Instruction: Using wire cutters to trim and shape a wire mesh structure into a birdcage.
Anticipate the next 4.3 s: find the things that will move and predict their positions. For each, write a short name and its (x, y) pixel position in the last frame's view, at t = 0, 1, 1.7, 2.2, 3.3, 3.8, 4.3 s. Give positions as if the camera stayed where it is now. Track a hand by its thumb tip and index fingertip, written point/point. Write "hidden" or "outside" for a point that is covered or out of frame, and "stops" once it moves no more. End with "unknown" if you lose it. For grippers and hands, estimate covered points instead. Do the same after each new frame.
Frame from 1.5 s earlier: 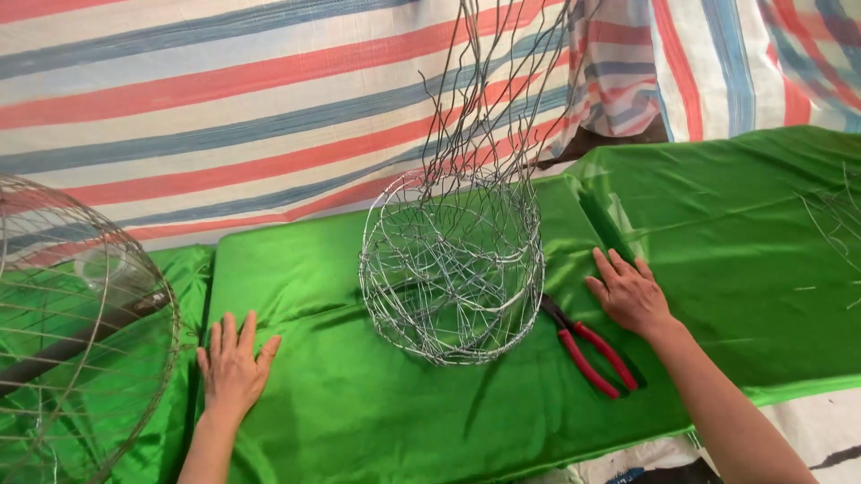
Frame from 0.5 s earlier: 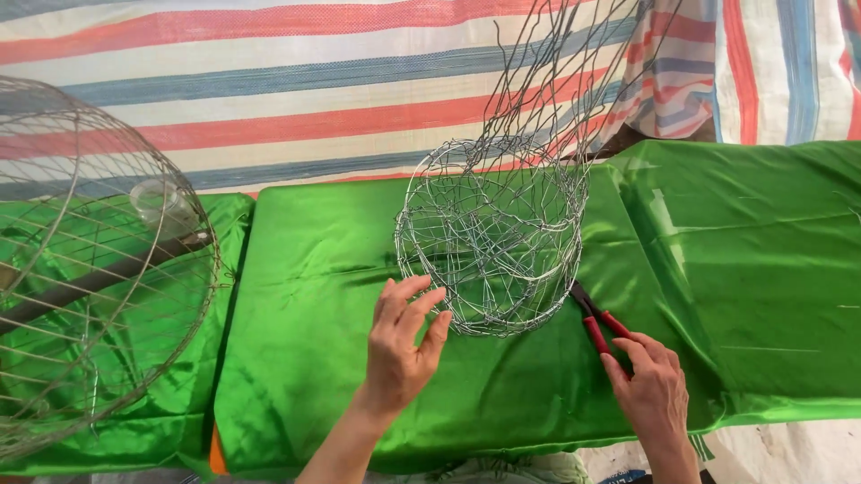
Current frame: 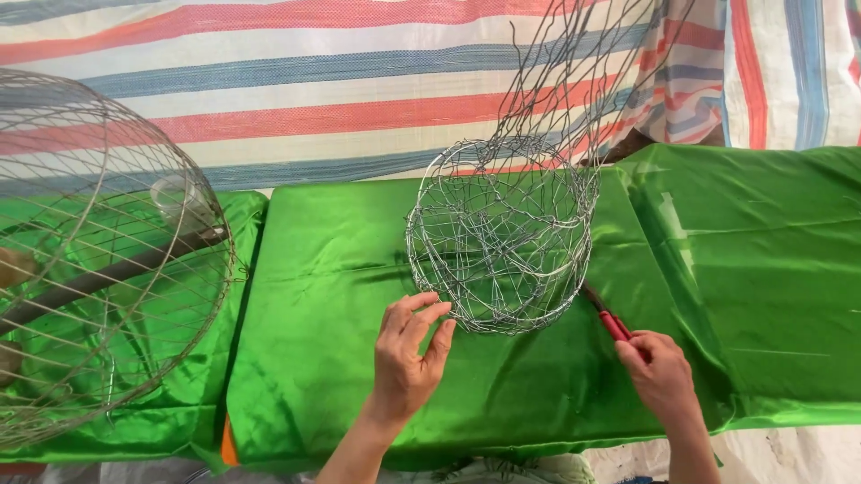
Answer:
small unfinished silver wire cage: (502, 233) (508, 233) (512, 233) (516, 233) (511, 234) (482, 246) (494, 245)
red-handled wire cutters: (611, 323) (671, 353) (617, 352) (613, 346) (643, 374) stops
left hand: (451, 322)/(447, 305) (424, 253)/(425, 238) (439, 242)/(443, 246) (449, 259)/(422, 240) (485, 252)/(493, 223) (495, 282)/(489, 257) (492, 276)/(491, 257)
right hand: (621, 345)/(622, 353) (666, 414)/(659, 412) (616, 409)/(612, 403) (594, 395)/(584, 388) (524, 273)/(529, 257) (537, 252)/(531, 249) (535, 283)/(548, 249)

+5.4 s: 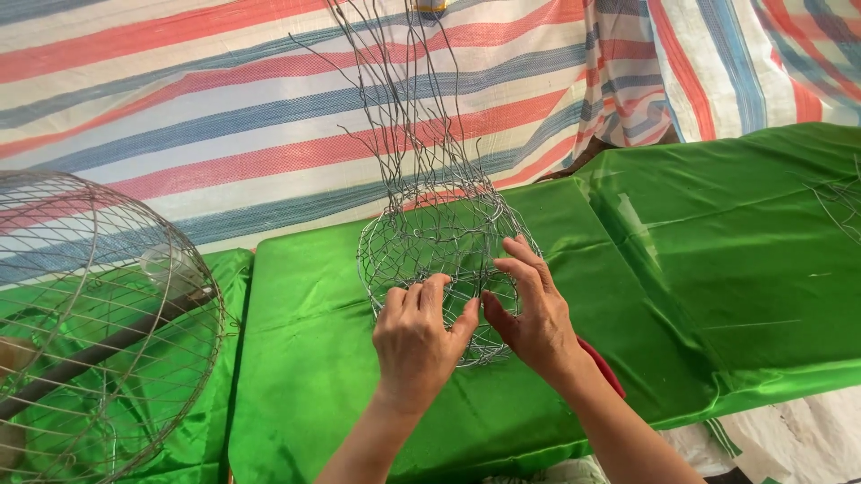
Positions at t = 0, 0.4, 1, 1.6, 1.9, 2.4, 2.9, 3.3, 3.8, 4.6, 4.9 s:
small unfinished silver wire cage: (448, 262) (443, 263) (438, 263) (435, 265) (435, 266) (434, 266) (446, 267) (458, 264) (441, 266) (431, 276) (430, 277)
left hand: (473, 300)/(443, 282) (466, 302)/(436, 284) (462, 304)/(432, 286) (459, 302)/(433, 286) (463, 302)/(433, 285) (466, 302)/(437, 289) (392, 293)/(367, 268) (360, 268)/(359, 242) (378, 330)/(354, 283) (430, 367)/(372, 326) (411, 363)/(368, 329)
right hand: (484, 295)/(498, 265) (490, 285)/(490, 272) (483, 269)/(485, 266) (482, 264)/(484, 273) (469, 270)/(475, 271) (478, 267)/(483, 279) (507, 264)/(506, 257) (550, 307)/(572, 269) (542, 277)/(540, 248) (533, 237)/(518, 221) (554, 314)/(566, 283)

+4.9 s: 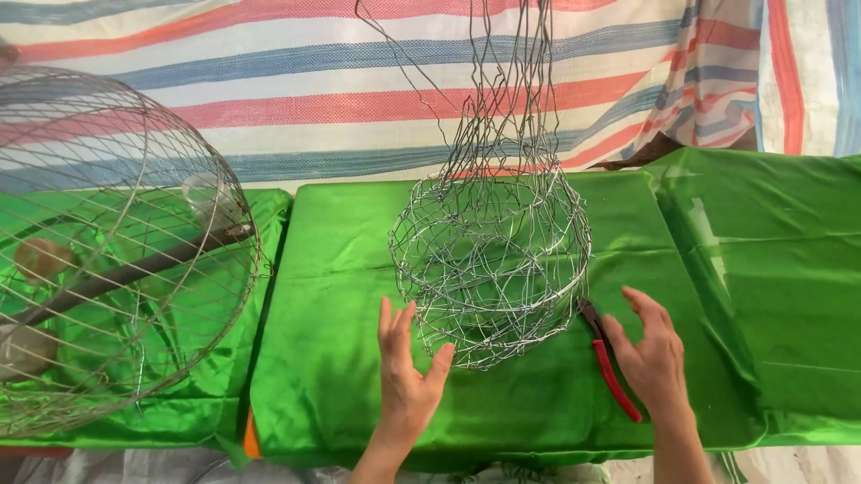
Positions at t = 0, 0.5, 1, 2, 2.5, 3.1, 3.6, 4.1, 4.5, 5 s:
red-handled wire cutters: (607, 358) (600, 357) (596, 352) (634, 358) (643, 363) (615, 366) (513, 327) (495, 319) (479, 329) (477, 330)
left hand: (452, 346)/(412, 303) (448, 316)/(407, 276) (464, 277)/(441, 253) (442, 252)/(430, 229) (418, 275)/(412, 247) (447, 302)/(424, 262) (465, 242)/(454, 209) (487, 218)/(454, 204) (480, 210)/(455, 206) (483, 204)/(455, 206)
right hand: (608, 321)/(626, 290) (595, 365)/(613, 357) (598, 366)/(617, 365) (666, 349)/(643, 343) (678, 356)/(665, 342) (613, 380)/(615, 372) (528, 327)/(537, 328) (523, 331)/(523, 324) (517, 327)/(520, 323) (513, 330)/(520, 327)

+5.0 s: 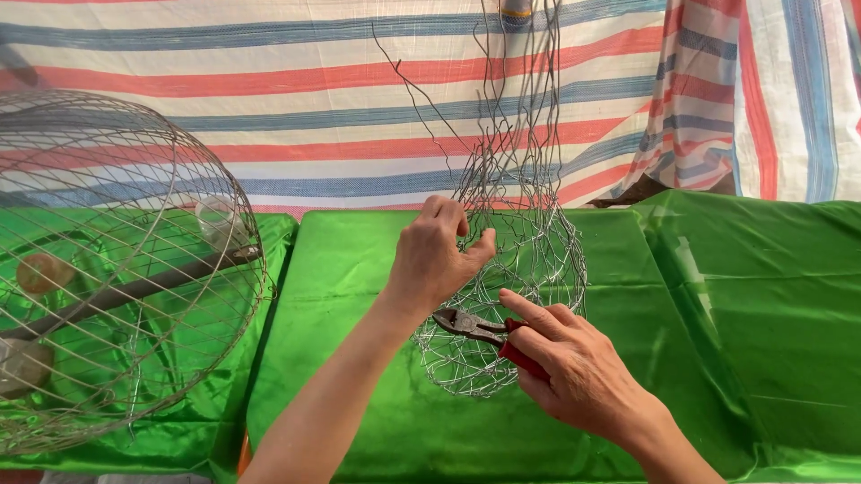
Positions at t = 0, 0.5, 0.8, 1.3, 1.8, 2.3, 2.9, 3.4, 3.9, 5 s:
red-handled wire cutters: (502, 339) (502, 343) (501, 343) (502, 344) (502, 346) (560, 346) (584, 368) (583, 387) (581, 393) (587, 400)
left hand: (486, 233)/(460, 234) (480, 278)/(461, 237) (477, 301)/(456, 246) (478, 293)/(460, 241) (470, 287)/(461, 238) (470, 290)/(450, 239) (485, 302)/(463, 259) (516, 320)/(472, 267) (516, 344)/(466, 275) (447, 354)/(401, 300)
right hand: (513, 354)/(520, 351) (514, 356)/(527, 359) (509, 358)/(523, 359) (510, 358)/(523, 361) (515, 360)/(523, 362) (553, 369)/(549, 360) (568, 396)/(561, 378) (572, 415)/(566, 401) (571, 422)/(567, 410) (576, 423)/(573, 411)

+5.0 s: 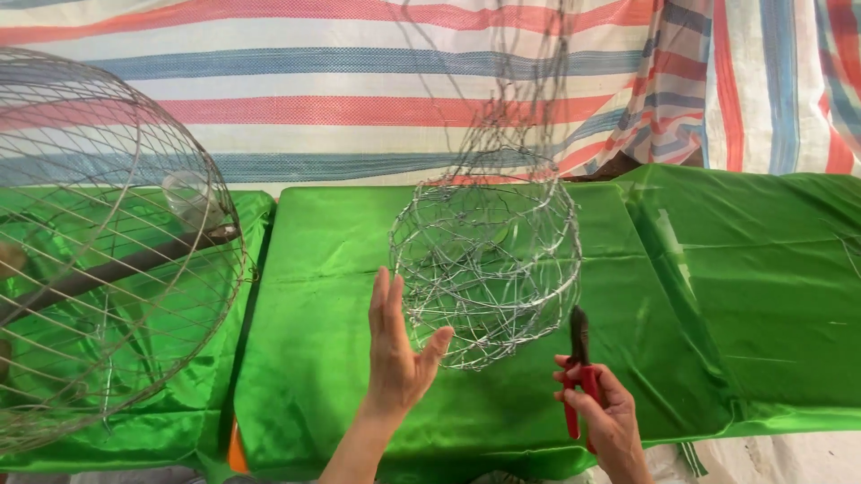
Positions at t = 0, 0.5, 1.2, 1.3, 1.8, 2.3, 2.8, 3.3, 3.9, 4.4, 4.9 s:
small unfinished silver wire cage: (487, 261) (498, 263) (493, 259) (493, 258) (491, 258) (486, 261) (486, 263) (474, 256) (453, 249) (455, 252) (459, 244)
red-handled wire cutters: (580, 370) (582, 341) (606, 330) (615, 326) (601, 290) (589, 288) (586, 298) (575, 311) (536, 323) (546, 326) (585, 282)
left hand: (447, 331)/(398, 278) (440, 351)/(403, 300) (432, 348)/(410, 309) (430, 345)/(409, 309) (418, 334)/(407, 306) (410, 303)/(390, 284) (387, 293)/(391, 279) (372, 276)/(383, 263) (358, 246)/(362, 235) (357, 248)/(362, 244) (356, 236)/(352, 218)
right hand: (569, 393)/(566, 381) (571, 346)/(572, 339) (596, 340)/(594, 325) (606, 336)/(604, 320) (592, 304)/(593, 286) (583, 302)/(581, 285) (577, 315)/(574, 300) (563, 334)/(561, 317) (528, 344)/(521, 328) (536, 347)/(531, 327) (575, 300)/(572, 284)

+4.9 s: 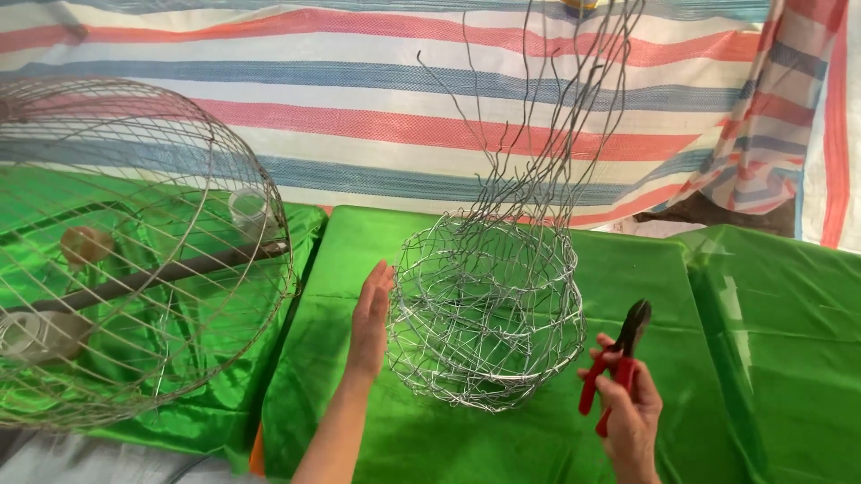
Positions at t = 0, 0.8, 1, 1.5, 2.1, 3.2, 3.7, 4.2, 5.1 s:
small unfinished silver wire cage: (486, 305) (484, 305) (481, 306) (471, 297) (469, 297) (458, 296) (469, 296) (505, 289) (463, 288)
red-handled wire cutters: (618, 362) (594, 332) (589, 345) (552, 397) (582, 392) (568, 322) (572, 331) (602, 317) (567, 352)
left hand: (383, 288)/(386, 260) (414, 366)/(387, 316) (388, 341)/(386, 308) (377, 270)/(398, 265) (371, 273)/(376, 257) (393, 358)/(370, 313) (410, 348)/(381, 302) (461, 366)/(402, 305) (373, 305)/(383, 298)
right hand: (604, 377)/(602, 361) (585, 349)/(582, 335) (578, 363)/(574, 348) (543, 430)/(533, 405) (569, 417)/(563, 395) (560, 347)/(559, 330) (563, 355)/(564, 336) (593, 336)/(594, 315) (556, 381)/(551, 359)

